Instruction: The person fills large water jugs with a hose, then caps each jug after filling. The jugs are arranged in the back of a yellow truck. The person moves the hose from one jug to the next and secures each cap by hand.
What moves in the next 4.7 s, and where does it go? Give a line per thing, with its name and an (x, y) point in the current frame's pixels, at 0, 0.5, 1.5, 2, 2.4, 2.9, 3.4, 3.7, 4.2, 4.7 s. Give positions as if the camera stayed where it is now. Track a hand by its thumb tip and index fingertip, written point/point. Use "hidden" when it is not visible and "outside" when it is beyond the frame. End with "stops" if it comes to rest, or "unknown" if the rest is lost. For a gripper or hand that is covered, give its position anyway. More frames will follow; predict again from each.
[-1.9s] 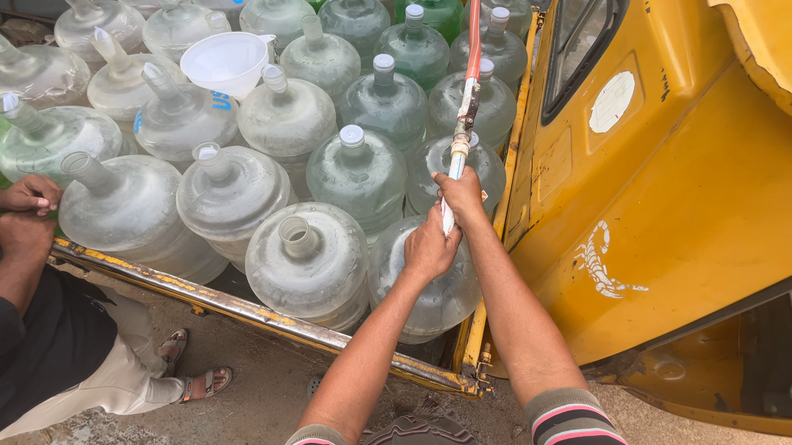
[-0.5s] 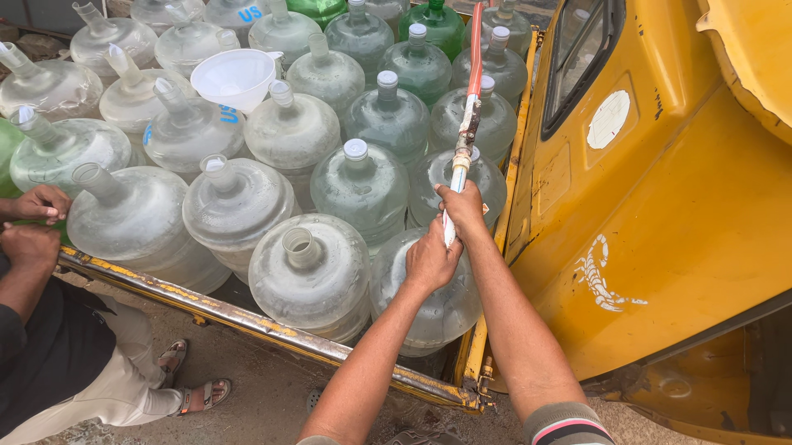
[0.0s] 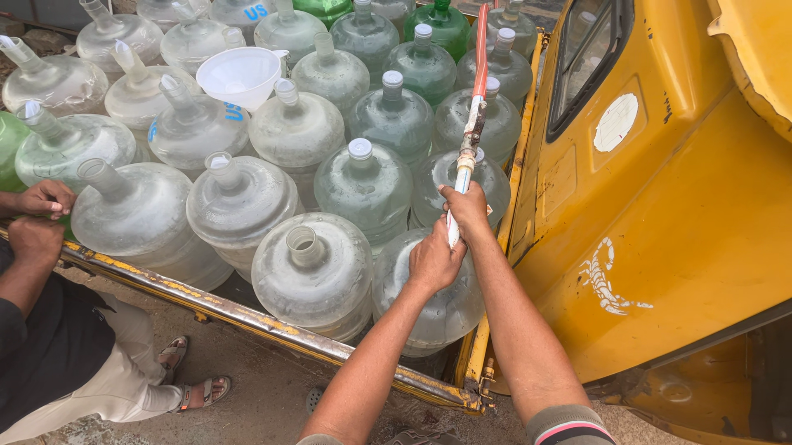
left hand: (463, 241)/(446, 221) (463, 242)/(446, 221) (464, 240)/(448, 223) (467, 244)/(449, 222) (471, 245)/(452, 222) (461, 245)/(446, 220) (456, 247)/(442, 221) (458, 245)/(442, 222) (484, 242)/(475, 218) (464, 224)/(458, 203)

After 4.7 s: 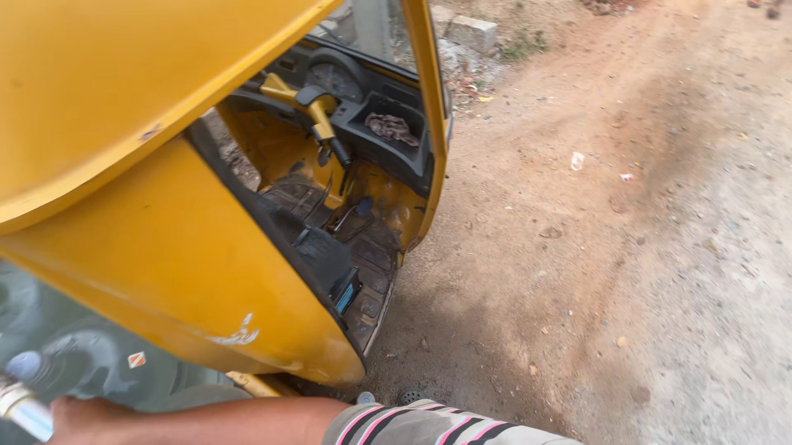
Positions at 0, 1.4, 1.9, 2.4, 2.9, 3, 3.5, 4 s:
orange hose with valve and white nozzle: (10, 396) outside outside outside outside outside outside outside
left hand: (120, 405)/(83, 406) (135, 441)/outside (133, 443)/outside (135, 439)/outside outside outside outside (136, 444)/outside
right hand: outside/(54, 412) (30, 444)/(48, 425) (33, 443)/(51, 422) outside/(49, 423) (23, 422)/(27, 438) (24, 418)/(28, 439) (19, 439)/(41, 434) (22, 436)/(43, 431)

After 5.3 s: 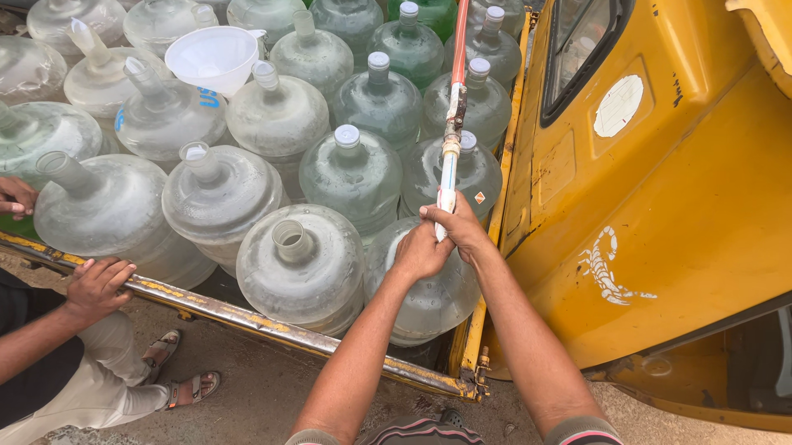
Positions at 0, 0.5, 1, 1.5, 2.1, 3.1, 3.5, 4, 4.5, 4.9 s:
right hand: (425, 209)/(437, 190) (437, 170)/(437, 177) (425, 176)/(437, 185) stops

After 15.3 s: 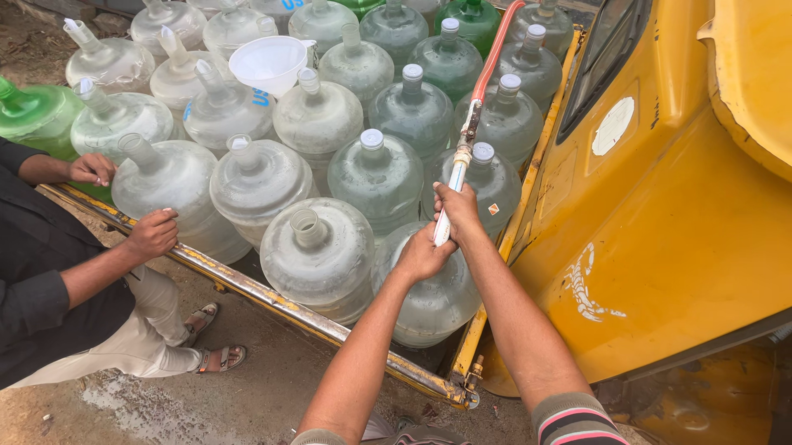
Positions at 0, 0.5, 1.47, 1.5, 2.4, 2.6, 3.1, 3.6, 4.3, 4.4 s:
small white jug cap: (239, 142) (239, 142) (239, 142) (239, 142) (239, 142) (239, 142) (243, 147) (284, 227) (352, 358) (353, 347)
left hand: (452, 246)/(448, 240) (453, 246)/(448, 240) (454, 246)/(450, 239) (454, 246)/(451, 239) (440, 258)/(432, 229) (326, 177)/(324, 164) (245, 152)/(241, 144) (411, 191)/(405, 184) (371, 359)/(366, 359) (377, 344)/(369, 349)

